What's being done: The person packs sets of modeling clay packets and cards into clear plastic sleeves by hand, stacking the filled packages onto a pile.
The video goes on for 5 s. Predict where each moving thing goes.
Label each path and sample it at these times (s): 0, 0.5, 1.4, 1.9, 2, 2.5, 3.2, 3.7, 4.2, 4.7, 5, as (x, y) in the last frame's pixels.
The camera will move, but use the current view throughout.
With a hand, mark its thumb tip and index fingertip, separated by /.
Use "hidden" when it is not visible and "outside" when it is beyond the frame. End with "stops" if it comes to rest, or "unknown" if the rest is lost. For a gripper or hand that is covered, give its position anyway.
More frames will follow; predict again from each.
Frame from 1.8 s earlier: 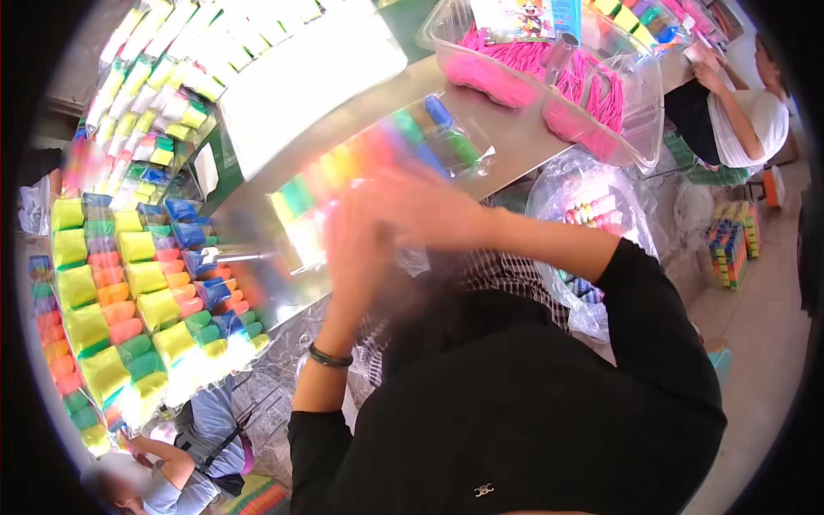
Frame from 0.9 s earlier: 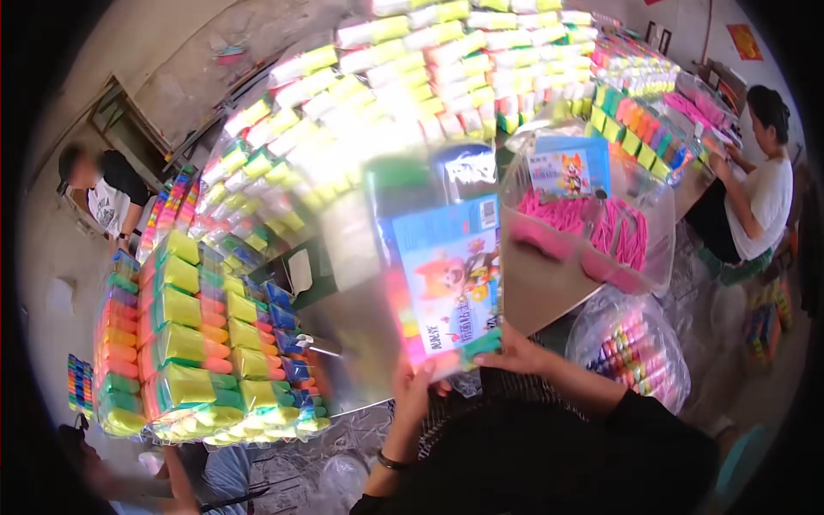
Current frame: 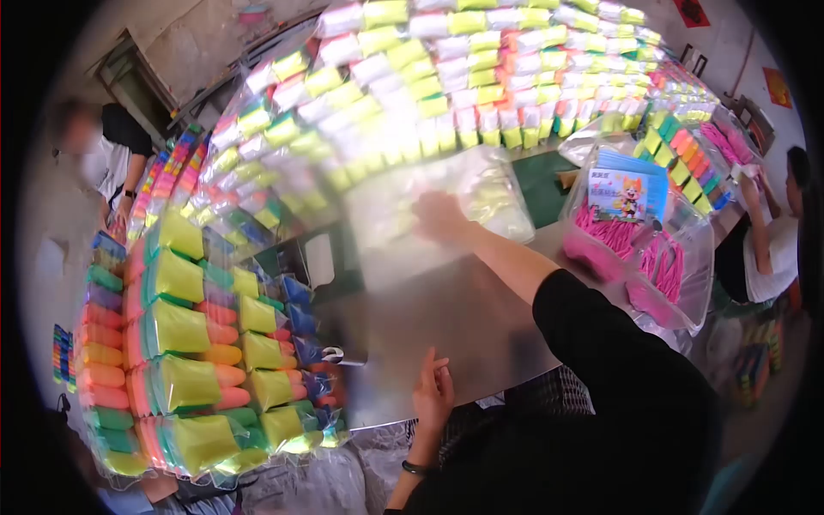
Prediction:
clear plastic sleeve: (440, 216) (448, 335) (432, 344) (481, 343) (512, 340) (515, 345) (494, 334) (518, 341) (521, 336) (540, 338) (557, 344)
yellow-to-blue strip of clay packets: (103, 348) (103, 348) (92, 394) (565, 379) (559, 405) (500, 334) (447, 308) (492, 308) (502, 305) (531, 311) (540, 323)
pink-to-green strip of clay packets: hidden hidden hidden hidden hidden hidden hidden (660, 382) (640, 383) (646, 380) (645, 421)
left hand: (445, 369)/(431, 351) (401, 367)/(373, 352) (445, 360)/(436, 337) (451, 362)/(444, 342) (447, 359)/(441, 336) (458, 393)/(451, 367) (431, 404)/(436, 393) (447, 373)/(440, 350) (451, 373)/(448, 348) (478, 377)/(461, 352) (622, 436)/(654, 391)
right hand: (416, 230)/(413, 206) (445, 286)/(445, 285) (74, 353)/(82, 328) (604, 422)/(581, 386) (604, 431)/(580, 391) (499, 398)/(523, 343) (464, 340)/(462, 328) (597, 361)/(597, 354) (620, 398)/(632, 393) (637, 374)/(643, 382) (689, 416)/(658, 408)

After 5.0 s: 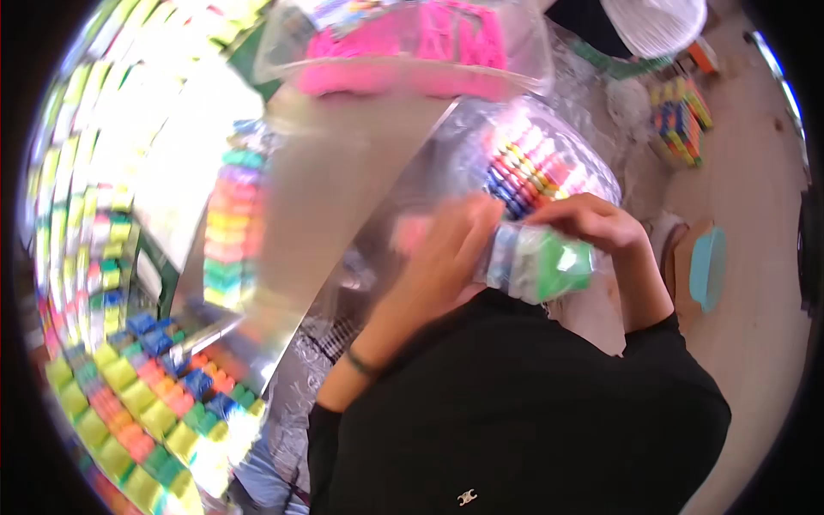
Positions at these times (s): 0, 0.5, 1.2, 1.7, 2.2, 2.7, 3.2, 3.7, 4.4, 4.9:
clear plastic sleeve: (283, 219) (274, 226) (270, 238) (259, 240) (272, 260) (273, 219) (271, 223) (264, 238) (269, 226) (264, 227)
yellow-to-blue strip of clay packets: (236, 216) (219, 227) (221, 260) (213, 258) (237, 261) (234, 212) (234, 217) (227, 226) (225, 218) (229, 209)
pink-to-green strip of clay packets: (496, 254) (383, 245) (253, 259) (242, 244) (252, 297) (259, 222) (254, 221) (237, 253) (254, 240) (261, 219)
blue cartoon card: hidden hidden hidden hidden (342, 29) (347, 4) outside (337, 272) (280, 244) hidden
left hand: (491, 275)/(491, 200) (260, 298)/(213, 287) (299, 297)/(293, 298) (287, 306)/(287, 314) (241, 324)/(213, 307) (278, 271)/(237, 238) (274, 274)/(236, 238) (267, 266)/(228, 233) (266, 262)/(230, 228) (271, 259)/(237, 237)
right hand: (584, 218)/(527, 216) (467, 265)/(441, 222) (318, 294)/(305, 235) (311, 281)/(305, 267) (321, 263)/(314, 256) outside outside (378, 273)/(375, 268) (299, 281)/(295, 255) (461, 35)/(463, 30)

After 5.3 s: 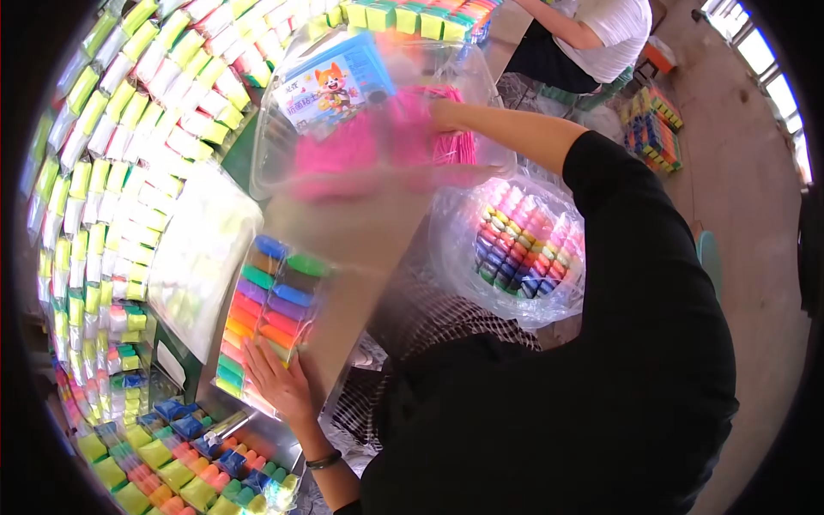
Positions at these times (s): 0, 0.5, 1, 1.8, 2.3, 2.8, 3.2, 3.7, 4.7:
clear plastic sleeve: (277, 328) (275, 328) (274, 329) (262, 321) (259, 323) (268, 322) (263, 327) (257, 326) (271, 334)
yellow-to-blue strip of clay packets: (247, 315) (247, 315) (246, 318) (234, 310) (230, 309) (231, 306) (227, 310) (234, 312) (258, 327)
pink-to-green strip of clay packets: (283, 327) (282, 327) (281, 329) (267, 321) (263, 320) (264, 318) (259, 323) (264, 326) (284, 341)
pink plastic modeling tools: hidden (406, 110) (401, 103) (295, 350) (287, 343) (289, 326) (286, 340) (288, 343) (278, 378)
left hand: (291, 353)/(259, 337) (290, 353)/(259, 337) (289, 353)/(257, 338) (274, 345)/(245, 323) stops
right hand: (435, 137)/(439, 136) (405, 100)/(405, 102) (403, 109)/(408, 103) (309, 342)/(297, 340) (298, 332)/(293, 324) (308, 364)/(299, 359) (320, 385)/(316, 380) (512, 331)/(516, 324) (365, 268)/(341, 241)

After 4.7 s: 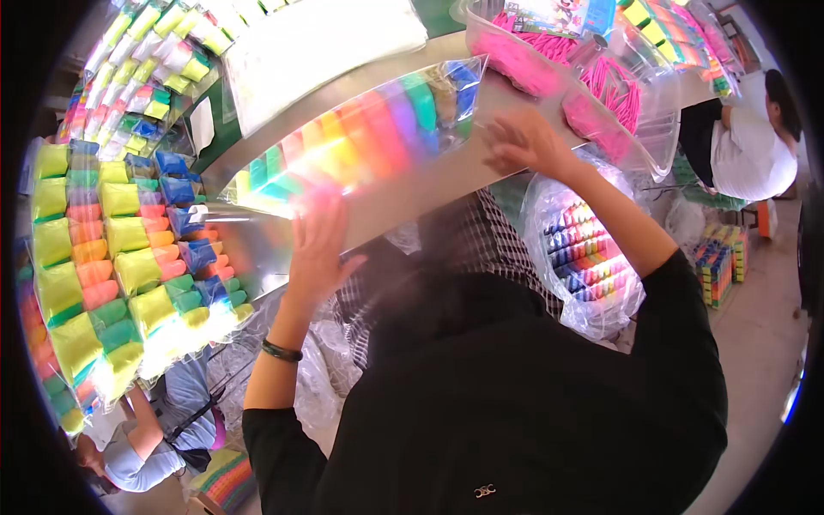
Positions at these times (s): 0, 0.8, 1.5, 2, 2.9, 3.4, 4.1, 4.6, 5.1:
clear plastic sleeve: (358, 144) (379, 180) (397, 164) (372, 136) hidden hidden hidden hidden hidden
yellow-to-blue strip of clay packets: (350, 129) (379, 177) (372, 143) (367, 118) hidden hidden hidden hidden hidden
pink-to-green strip of clay packets: (367, 160) hidden hidden (383, 156) hidden hidden hidden hidden hidden
blue cartoon card: hidden hidden (404, 166) (271, 84) hidden hidden hidden hidden hidden
pink plastic modeling tools: (328, 193) (356, 161) (390, 124) hidden hidden hidden hidden hidden hidden
clear plastic sleeve: hidden hidden hidden hidden hidden (291, 38) (338, 147) (328, 166) (304, 204)
left hand: (363, 258)/(342, 203) (297, 212)/(282, 193) (356, 188)/(336, 143) (360, 209)/(330, 172) (302, 212)/(277, 195) (311, 211)/(290, 193) (253, 187)/(225, 161) (301, 214)/(291, 184) (314, 206)/(298, 178)
right hand: (501, 151)/(496, 114) (462, 136)/(454, 117) (509, 183)/(482, 178) (454, 157)/(458, 107) unknown

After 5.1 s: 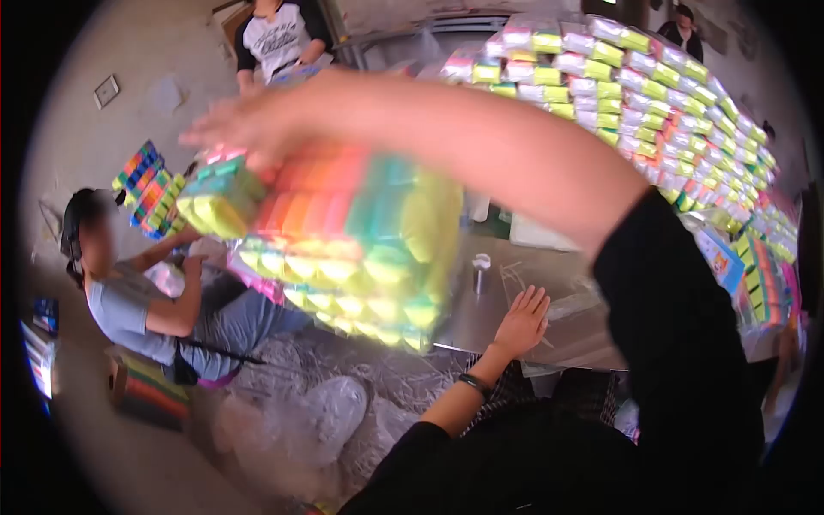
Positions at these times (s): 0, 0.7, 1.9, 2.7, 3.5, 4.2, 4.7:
clear plastic sleeve: (560, 315) (600, 317) (608, 318) (601, 314) (606, 324) (614, 318) (607, 318)
yellow-to-blue strip of clay packets: (238, 161) (597, 368) (578, 305) (557, 272) (564, 267) (571, 270) (572, 266)
pink-to-green strip of clay packets: hidden hidden hidden hidden (632, 480) (663, 409) (618, 342)
left hand: (545, 321)/(547, 298) (543, 333)/(550, 307) (550, 343)/(563, 315) (527, 328)/(540, 307) (549, 322)/(557, 298) (557, 316)/(557, 293) (557, 319)/(560, 296)
right hand: (252, 163)/(190, 149) (628, 383)/(614, 371) (581, 342)/(613, 319) (585, 300)/(587, 293) (642, 469)/(638, 475) (652, 423)/(654, 401) (607, 349)/(605, 340)

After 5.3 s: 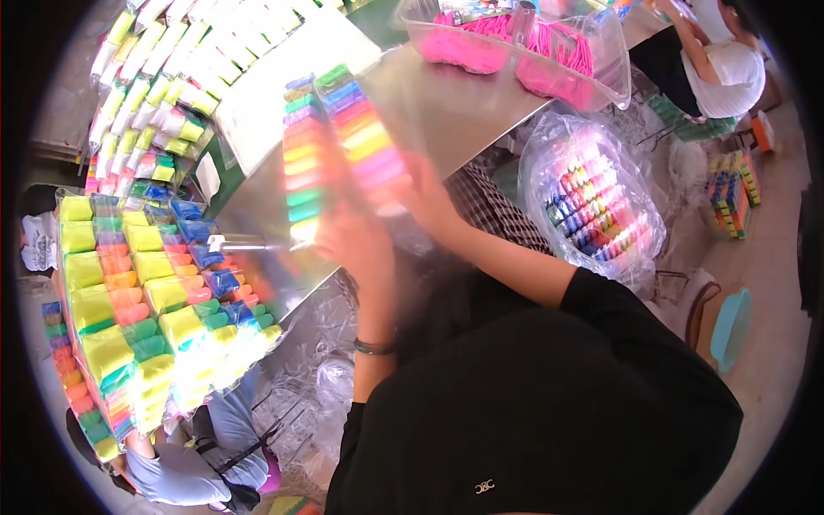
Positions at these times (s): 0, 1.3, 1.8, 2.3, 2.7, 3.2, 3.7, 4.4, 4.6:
clear plastic sleeve: (354, 154) (353, 158) (350, 133) (359, 140) (358, 142) (364, 143) (367, 141) (354, 143) (353, 140)
yellow-to-blue strip of clay packets: (304, 161) (315, 139) (319, 122) (323, 120) (317, 127) (321, 124) (324, 123) (330, 119) (332, 119)
blue cartoon card: (479, 8) (479, 8) outside (410, 185) (362, 183) (356, 181) hidden hidden hidden
left hand: (364, 222)/(339, 200) (325, 201)/(302, 164) (350, 182)/(322, 141) (347, 185)/(321, 142) (341, 179)/(315, 138) (336, 180)/(313, 138) (340, 178)/(316, 137) (350, 182)/(327, 143) (350, 181)/(327, 142)
right hand: (392, 191)/(403, 155) (404, 162)/(400, 154) outside (461, 148)/(454, 142) (384, 187)/(374, 175) (382, 193)/(367, 172) (355, 179)/(344, 182) (551, 27)/(558, 32) (548, 35)/(555, 37)

